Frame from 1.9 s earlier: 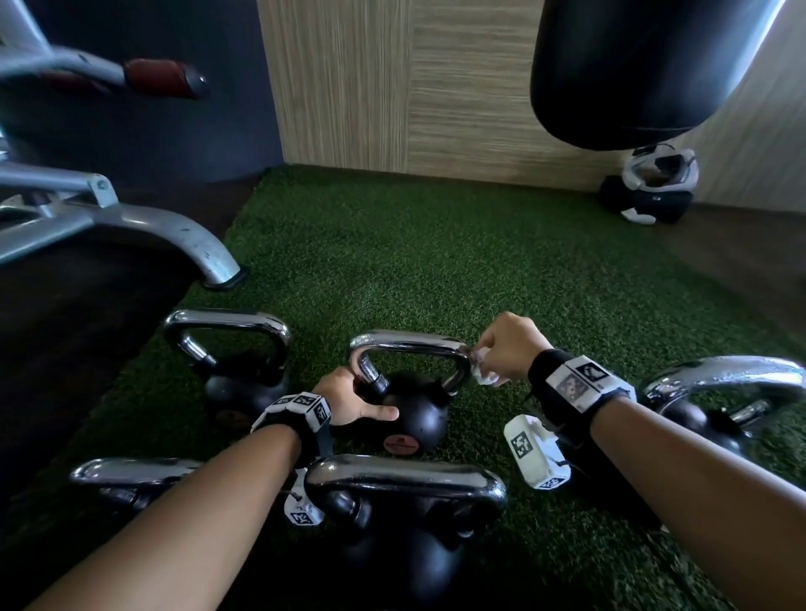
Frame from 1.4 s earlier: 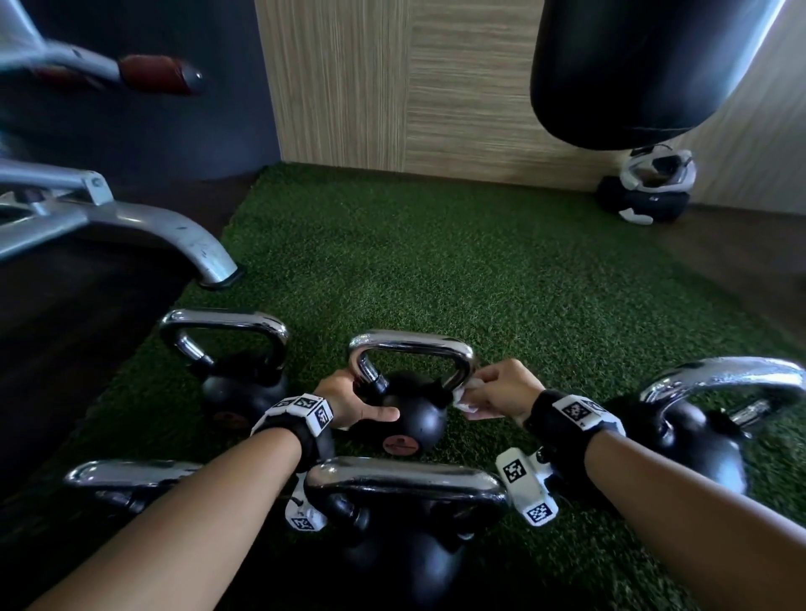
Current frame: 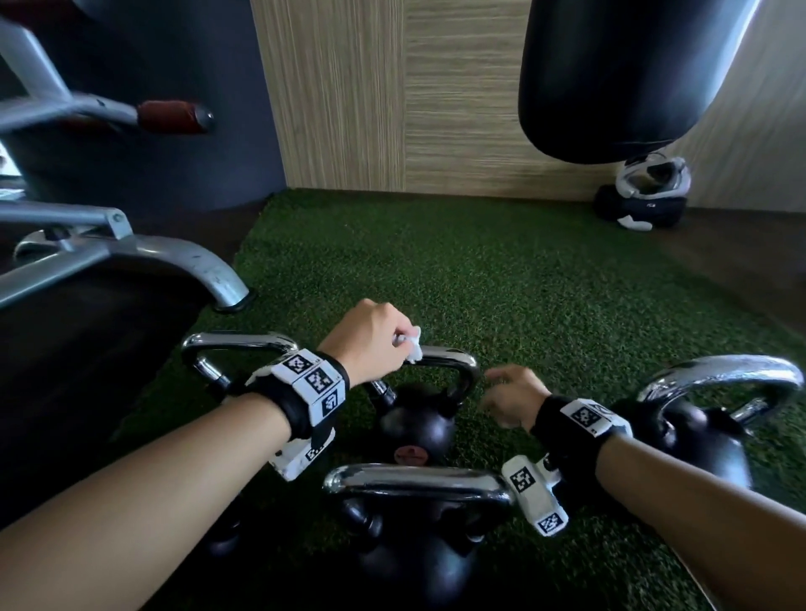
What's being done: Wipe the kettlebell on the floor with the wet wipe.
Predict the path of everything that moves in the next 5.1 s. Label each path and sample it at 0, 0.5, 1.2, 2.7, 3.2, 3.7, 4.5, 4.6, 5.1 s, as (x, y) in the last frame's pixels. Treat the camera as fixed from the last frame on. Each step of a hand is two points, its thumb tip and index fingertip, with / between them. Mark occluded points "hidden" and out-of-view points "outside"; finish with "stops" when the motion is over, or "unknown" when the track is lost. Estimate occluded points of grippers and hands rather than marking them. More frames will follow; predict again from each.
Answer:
white wet wipe: (412, 344) (404, 343) (355, 366) (413, 345) (415, 329) (412, 347) (423, 410) (424, 409) (406, 410)
left hand: (409, 333)/(417, 328) (403, 334)/(410, 347) (352, 370)/(357, 352) (412, 348)/(411, 341) (413, 337)/(415, 325) (410, 350)/(411, 343) (419, 427)/(417, 409) (421, 427)/(418, 412) (403, 421)/(403, 412)
right hand: (482, 405)/(484, 377) (432, 411)/(447, 402) (433, 414)/(444, 401) (422, 413)/(423, 395) (423, 413)/(424, 390) (419, 411)/(424, 390) (426, 419)/(428, 398) (427, 420)/(428, 401) (434, 391)/(434, 392)

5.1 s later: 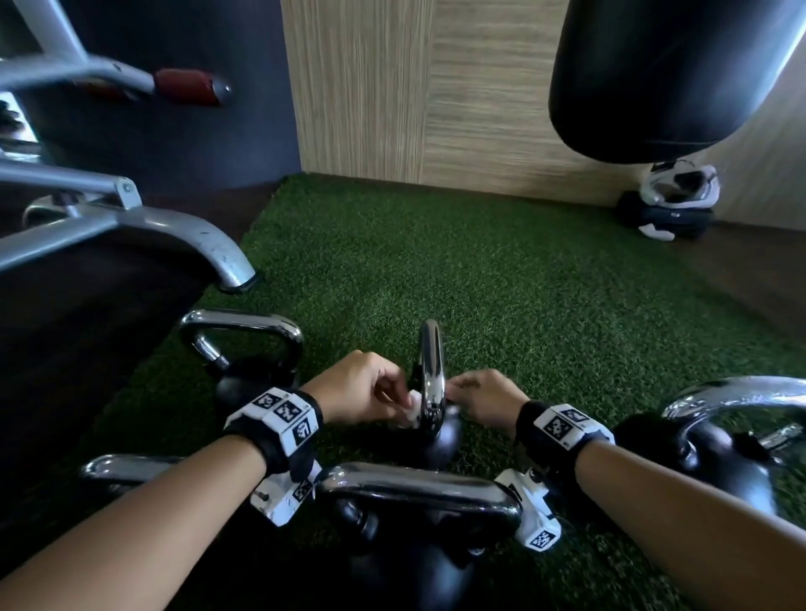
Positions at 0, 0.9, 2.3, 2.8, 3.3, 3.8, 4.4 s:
white wet wipe: (411, 407) (453, 327) (451, 352) (442, 332) (443, 341) (430, 376) (426, 400)
left hand: (406, 419)/(407, 409) (389, 382)/(390, 354) (433, 445)/(431, 409) (431, 442)/(435, 392) (441, 423)/(430, 396) (438, 421)/(446, 388) (437, 437)/(430, 420)
right hand: (440, 390)/(439, 391) (461, 328)/(458, 321) (458, 355)/(450, 352) (456, 332)/(448, 320) (449, 344)/(448, 333) (435, 379)/(441, 370) (428, 390)/(418, 383)

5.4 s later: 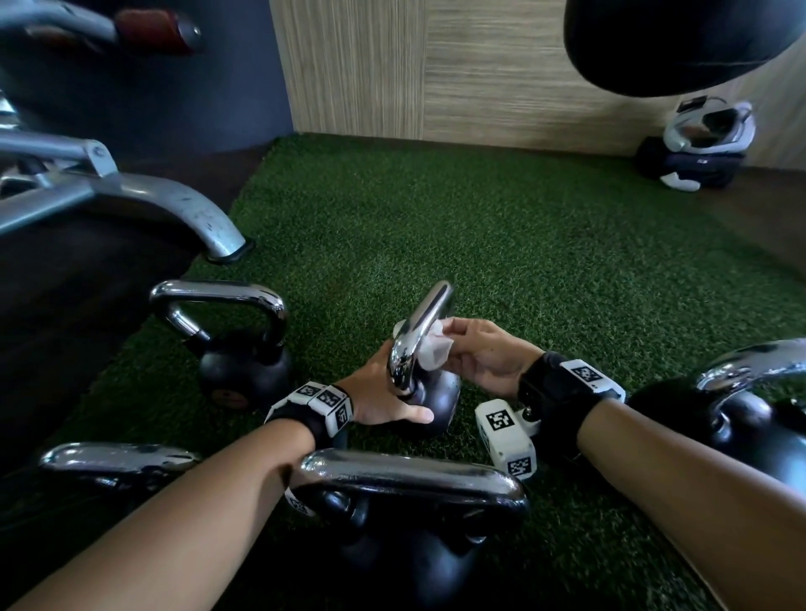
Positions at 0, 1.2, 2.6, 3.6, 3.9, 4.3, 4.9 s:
white wet wipe: (431, 346) (441, 331) (475, 313) (526, 469) (435, 473) (458, 486) (542, 517)
black kettlebell with chrome handle: (422, 368) (423, 366) (419, 364) (436, 401) stops
left hand: (434, 419)/(425, 384) (433, 422)/(422, 391) (372, 337)/(415, 280) (364, 577)/(366, 477) (384, 606)/(377, 482) (374, 567)/(369, 467) (380, 581)/(371, 479)
right hand: (431, 341)/(425, 334) (428, 329)/(444, 329) (472, 325)/(462, 295) (514, 475)/(492, 454) (455, 483)/(418, 449) (500, 500)/(443, 488) (522, 504)/(525, 499)

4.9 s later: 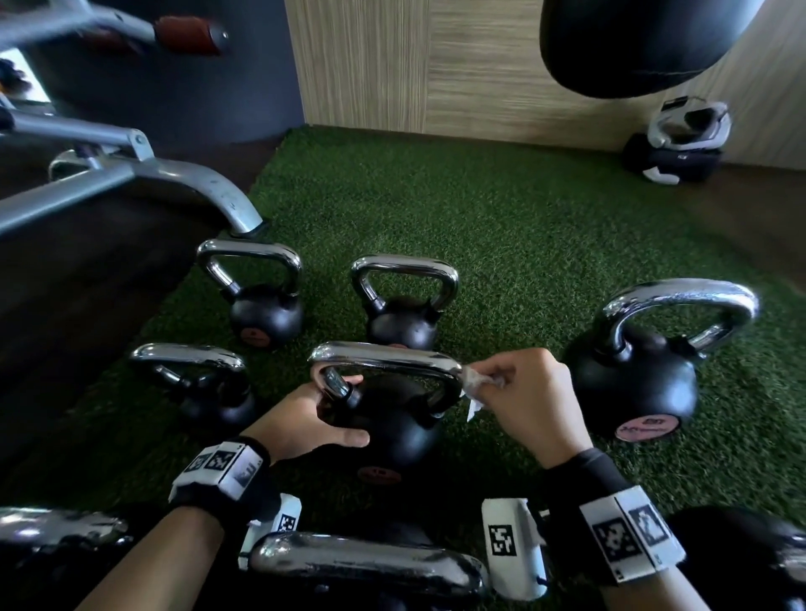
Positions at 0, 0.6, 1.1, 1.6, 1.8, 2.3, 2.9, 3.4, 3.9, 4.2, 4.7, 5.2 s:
white wet wipe: (475, 387) (459, 429) (427, 328) (376, 322) (388, 347) (330, 348) (326, 405) (338, 373) (353, 348) (362, 333) (369, 334) (362, 411)
black kettlebell with chrome handle: (385, 413) (385, 413) (385, 413) (385, 413) (385, 413) (385, 413) (387, 409) (390, 401) (380, 390) stops
left hand: (368, 442)/(364, 383) (355, 440)/(334, 421) (398, 297)/(420, 310) (372, 314)/(385, 299) (389, 347)/(401, 324) (319, 352)/(339, 327) (327, 399)/(335, 401) (348, 360)/(347, 362) (365, 356)/(369, 346) (363, 318)/(364, 308) (360, 340)/(365, 322) (356, 416)/(358, 402)
right hand: (463, 379)/(465, 375) (454, 436)/(458, 420) (442, 347)/(449, 326) (486, 379)/(484, 331) (421, 427)/(430, 398) (416, 417)/(423, 399) (413, 421)/(422, 400) (417, 452)/(428, 430) (385, 415)/(391, 373) (386, 409)/(394, 370) stops

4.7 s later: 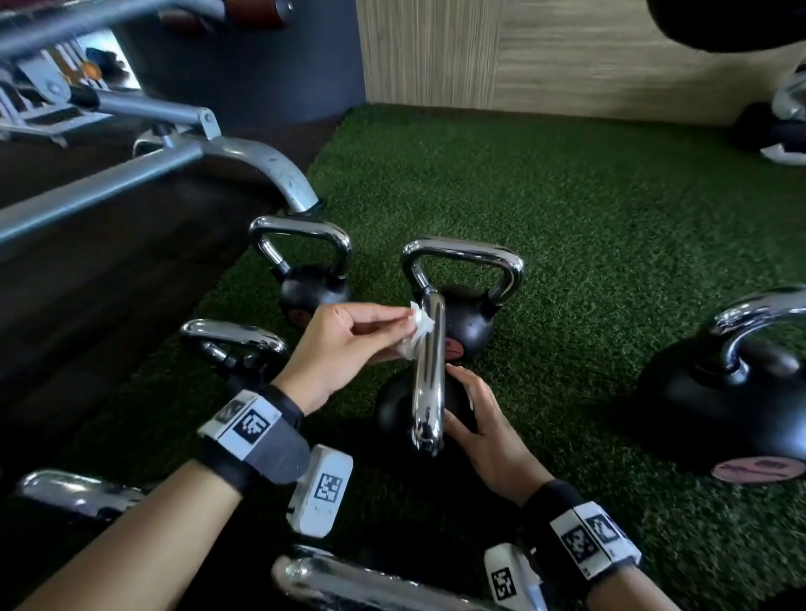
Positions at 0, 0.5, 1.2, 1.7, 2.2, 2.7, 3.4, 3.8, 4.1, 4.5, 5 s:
white wet wipe: (417, 326) (404, 415) (402, 458) (407, 302) (464, 321) (449, 346) (445, 317) (430, 341) (424, 354) (421, 396) (415, 424)
left hand: (407, 333)/(413, 312) (397, 420)/(400, 405) (412, 454)/(415, 442) (396, 296)/(396, 287) (400, 316)/(414, 315) (462, 461)/(413, 364) (444, 459)/(432, 381) (440, 443)/(439, 398) (437, 439)/(437, 406) (425, 430)/(419, 413) (429, 456)/(435, 422)
right hand: (438, 409)/(442, 367) (434, 410)/(444, 370) (435, 411)/(444, 371) (440, 331)/(445, 287) (471, 317)/(472, 326) (440, 343)/(442, 345) (459, 315)/(449, 292) (437, 340)/(432, 323) (430, 366)/(439, 362) (421, 406)/(431, 399) (417, 410)/(400, 415)

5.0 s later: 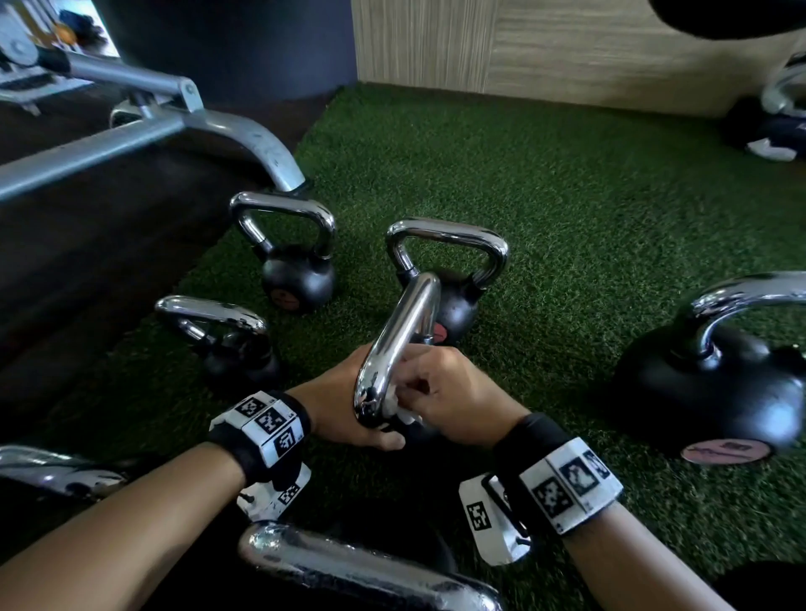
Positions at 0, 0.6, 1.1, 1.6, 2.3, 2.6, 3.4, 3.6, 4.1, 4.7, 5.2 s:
white wet wipe: (394, 404) (406, 372) (424, 319) (430, 312) (414, 371) (417, 393) (471, 334) (492, 330) (538, 357) outside outside
left hand: (407, 436)/(414, 402) (401, 444)/(397, 386) (407, 434)/(388, 382) (405, 437)/(385, 383) (346, 342)/(400, 276) (395, 308)/(462, 287) (354, 312)/(362, 281) (345, 329)/(344, 290) (319, 344)/(317, 280) (245, 515)/(292, 497) outside/(322, 545)
right hand: (396, 391)/(379, 395) (401, 371)/(394, 358) (412, 333)/(422, 327) (433, 310)/(433, 322) (402, 365)/(406, 347) (343, 375)/(406, 373) (432, 361)/(447, 339) (449, 349)/(459, 321) (478, 347)/(487, 314) outside/(406, 590) outside

